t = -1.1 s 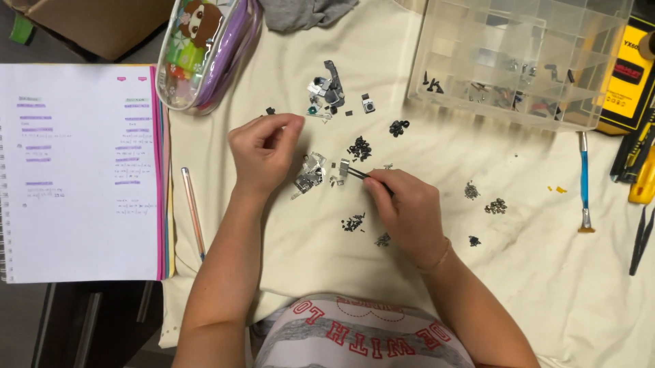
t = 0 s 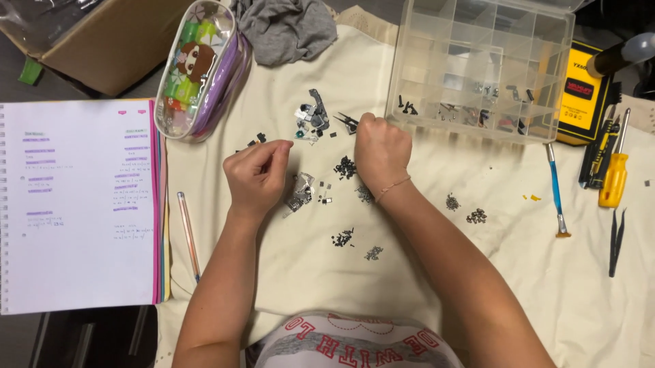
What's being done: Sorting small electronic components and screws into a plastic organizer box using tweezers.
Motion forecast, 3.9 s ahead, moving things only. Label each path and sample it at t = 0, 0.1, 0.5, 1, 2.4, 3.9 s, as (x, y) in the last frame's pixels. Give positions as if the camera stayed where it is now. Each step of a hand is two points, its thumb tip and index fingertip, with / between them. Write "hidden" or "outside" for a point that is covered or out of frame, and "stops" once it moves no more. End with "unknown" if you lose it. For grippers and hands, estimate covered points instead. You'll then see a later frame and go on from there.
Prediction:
black tweezers: (349, 123) (352, 126) (437, 48) (504, 145) (448, 101) (362, 168)
small silver metal plate: (338, 117) (338, 119) (416, 30) (408, 75) stops
square silver metal component: (303, 185) (303, 185) (303, 185) (303, 185) (303, 185) (333, 166)
right hand: (373, 134)/(371, 136) (377, 134)/(374, 138) (437, 59)/(436, 52) (486, 142)/(492, 150) (463, 108)/(453, 100) (373, 175)/(366, 173)

